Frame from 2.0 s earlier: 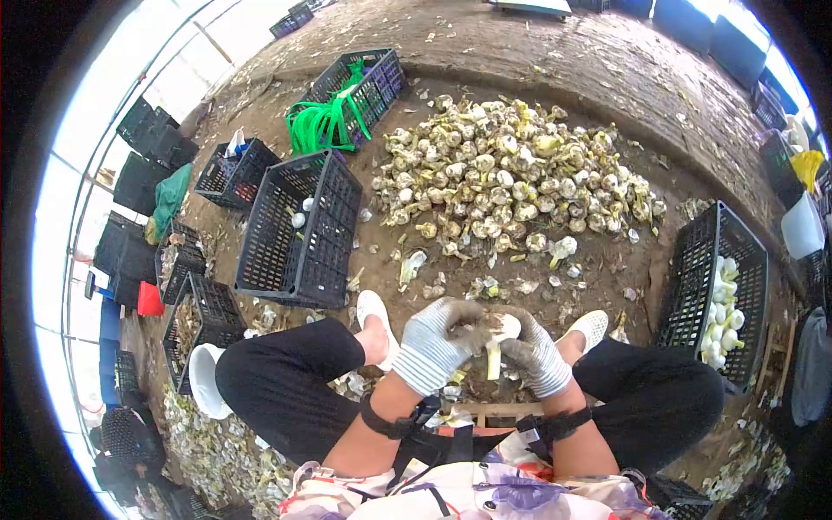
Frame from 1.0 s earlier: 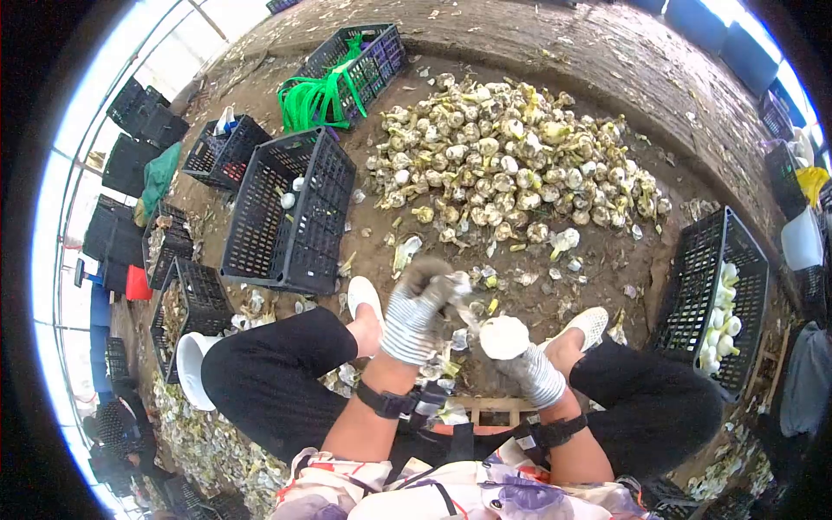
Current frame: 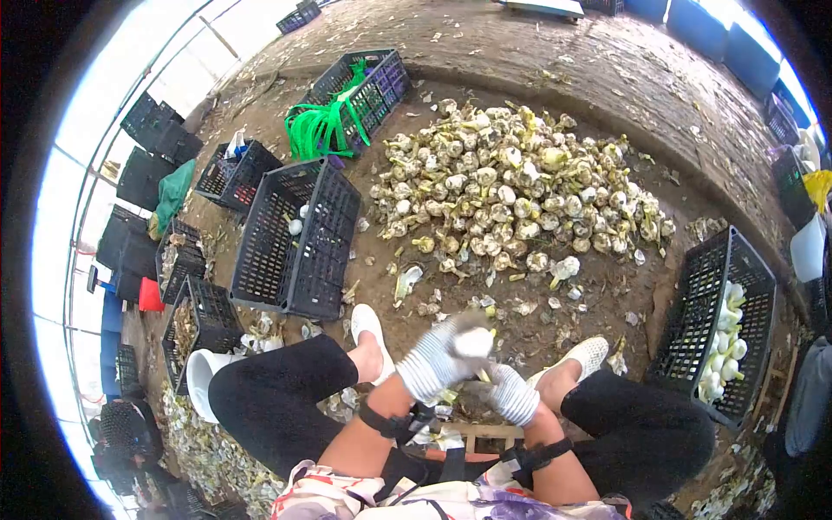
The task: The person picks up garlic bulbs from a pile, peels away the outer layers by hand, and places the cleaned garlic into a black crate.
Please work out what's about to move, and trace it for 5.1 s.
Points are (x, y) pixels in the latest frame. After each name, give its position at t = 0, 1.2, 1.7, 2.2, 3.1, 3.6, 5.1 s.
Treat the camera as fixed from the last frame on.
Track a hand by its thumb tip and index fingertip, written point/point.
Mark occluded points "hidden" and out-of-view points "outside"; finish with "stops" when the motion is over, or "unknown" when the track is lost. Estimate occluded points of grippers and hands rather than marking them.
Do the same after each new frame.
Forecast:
garlic bulb: hidden (520, 332) (493, 369) (477, 364) (433, 370) (493, 369) (513, 355)
left hand: (492, 365)/(482, 314) (516, 331)/(517, 307) (499, 393)/(488, 343) (468, 381)/(465, 338) (404, 354)/(442, 344) (486, 404)/(477, 352) (491, 373)/(495, 354)
right hand: (468, 389)/(463, 371) (539, 333)/(530, 330) (513, 357)/(504, 350) (500, 369)/(497, 356) (510, 351)/(512, 344) (491, 383)/(495, 355) (508, 364)/(493, 353)

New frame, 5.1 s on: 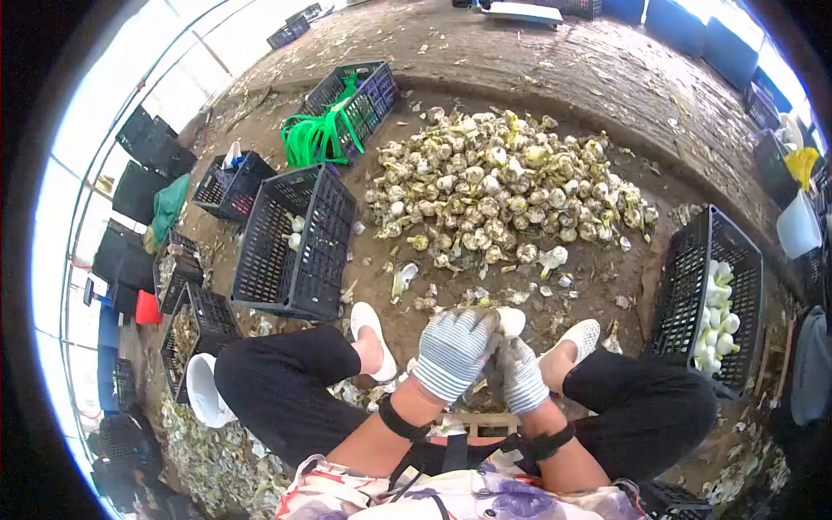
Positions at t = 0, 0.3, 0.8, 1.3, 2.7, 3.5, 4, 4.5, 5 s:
garlic bulb: (508, 322) (519, 329) (513, 337) (523, 349) hidden hidden hidden hidden hidden
garlic bulb: hidden hidden hidden hidden (530, 182) (477, 339) (464, 341) (440, 326) (479, 344)
left hand: (489, 337)/(492, 317) (494, 298)/(497, 297) (484, 271)/(502, 282) (503, 303)/(500, 302) (532, 193)/(525, 170) (470, 359)/(473, 312) (475, 341)/(468, 315) (427, 343)/(443, 291) (460, 338)/(460, 331)
right hand: (505, 334)/(490, 326) (516, 349)/(502, 342) (507, 361)/(492, 347) (514, 368)/(494, 348) (551, 296)/(548, 286) (490, 332)/(489, 325) (471, 349)/(476, 338) (459, 366)/(453, 347) (476, 357)/(482, 334)

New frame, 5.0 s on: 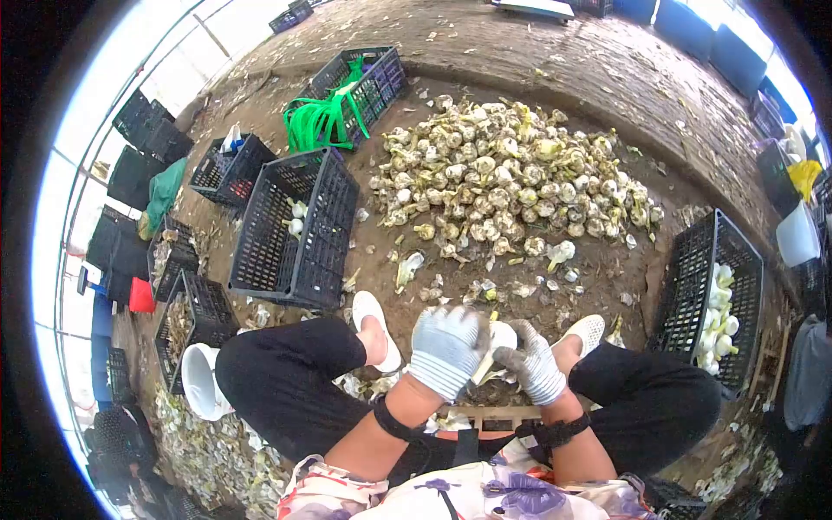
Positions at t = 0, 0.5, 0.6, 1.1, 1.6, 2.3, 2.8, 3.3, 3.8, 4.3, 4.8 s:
garlic bulb: (499, 339) (510, 346) (517, 347) (620, 310) hidden hidden hidden hidden hidden hidden hidden
garlic bulb: hidden hidden hidden hidden hidden (557, 154) (543, 260) (524, 326) (486, 333) (500, 332) (512, 322)
left hand: (481, 332)/(481, 326) (464, 301)/(466, 296) (422, 275)/(424, 264) (527, 277)/(523, 275) (549, 150)/(550, 134) (558, 165)/(554, 143) (543, 275)/(541, 237) (526, 347)/(529, 298) (462, 323)/(484, 312) (476, 309)/(486, 310) (501, 355)/(494, 288)
right hand: (496, 352)/(500, 328) (548, 323)/(499, 323) (559, 319)/(503, 327) (654, 307)/(618, 290) (558, 293)/(548, 287) (542, 298)/(533, 293) (561, 291)/(562, 283) (540, 313)/(529, 313) (512, 336)/(510, 322) (502, 344)/(501, 332) (508, 340)/(508, 305)

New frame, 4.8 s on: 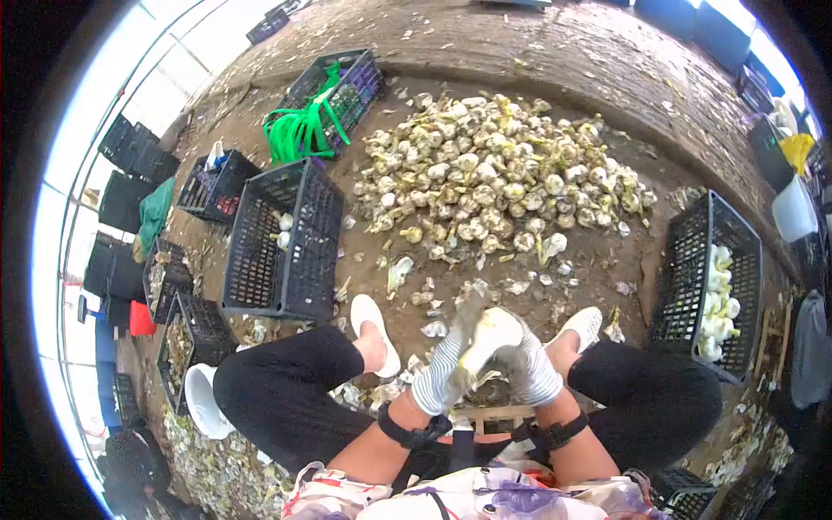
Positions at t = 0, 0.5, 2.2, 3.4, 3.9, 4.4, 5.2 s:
garlic bulb: (498, 330) (513, 350) (545, 318) hidden hidden hidden hidden
garlic bulb: hidden hidden hidden hidden (527, 282) (508, 342) (476, 340)
left hand: (485, 369)/(477, 296) (488, 332)/(488, 327) (447, 350)/(441, 306) (519, 238)/(518, 224) (527, 267)/(529, 251) (521, 367)/(505, 319) (489, 340)/(478, 314)
right hand: (495, 348)/(495, 311) (506, 368)/(510, 331) (545, 341)/(524, 330) (552, 294)/(547, 285) (544, 298)/(533, 293) (526, 327)/(522, 320) (485, 357)/(485, 348)

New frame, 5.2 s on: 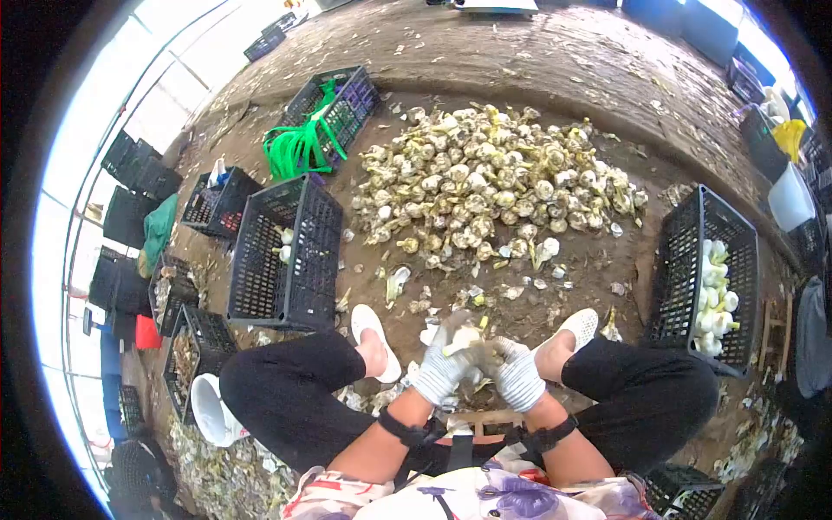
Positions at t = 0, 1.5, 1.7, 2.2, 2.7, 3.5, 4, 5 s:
garlic bulb: (465, 341) (476, 336) (482, 326) (525, 330) (546, 333) hidden hidden hidden
garlic bulb: hidden hidden hidden hidden hidden hidden (515, 194) (486, 331)
left hand: (477, 340)/(468, 317) (443, 327)/(446, 323) (462, 330)/(455, 316) (427, 324)/(449, 311) (534, 348)/(540, 327) (562, 178)/(554, 146) (524, 191)/(509, 187) (487, 350)/(483, 304)
right hand: (475, 357)/(476, 349) (496, 354)/(482, 343) (495, 346)/(490, 336) (530, 352)/(508, 340) (557, 347)/(521, 345) (554, 294)/(545, 289) (555, 285)/(561, 273) (507, 318)/(504, 316)

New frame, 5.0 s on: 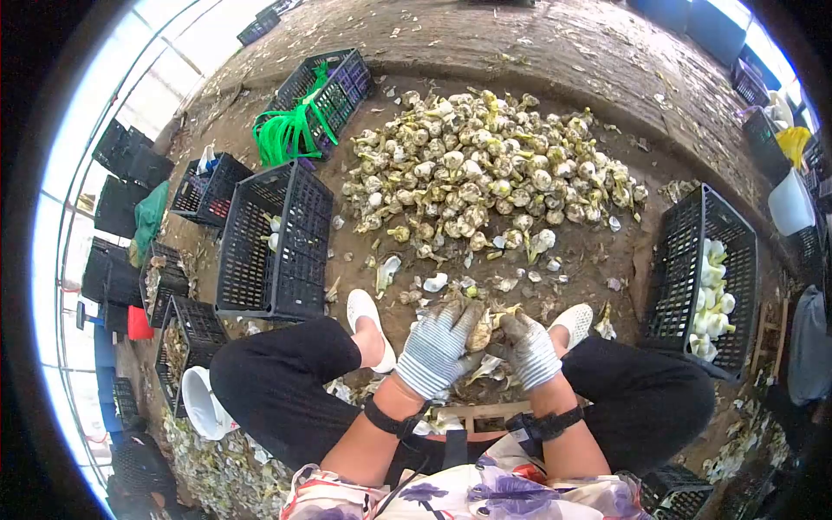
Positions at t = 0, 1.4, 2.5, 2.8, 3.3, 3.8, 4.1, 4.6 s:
garlic bulb: (478, 330) (465, 345) (498, 346) (497, 353) (489, 373) (475, 341) (480, 349) (508, 334)
left hand: (479, 351)/(475, 304) (477, 350)/(463, 315) (466, 351)/(455, 321) (474, 359)/(473, 346) (479, 361)/(469, 340) (433, 322)/(442, 325) (473, 342)/(469, 343) (450, 386)/(442, 358)
right hand: (500, 317)/(497, 314) (478, 350)/(475, 341) (497, 362)/(504, 324) (482, 371)/(494, 332) (486, 402)/(486, 339) (506, 366)/(497, 358) (492, 366)/(504, 315) (494, 349)/(488, 327)

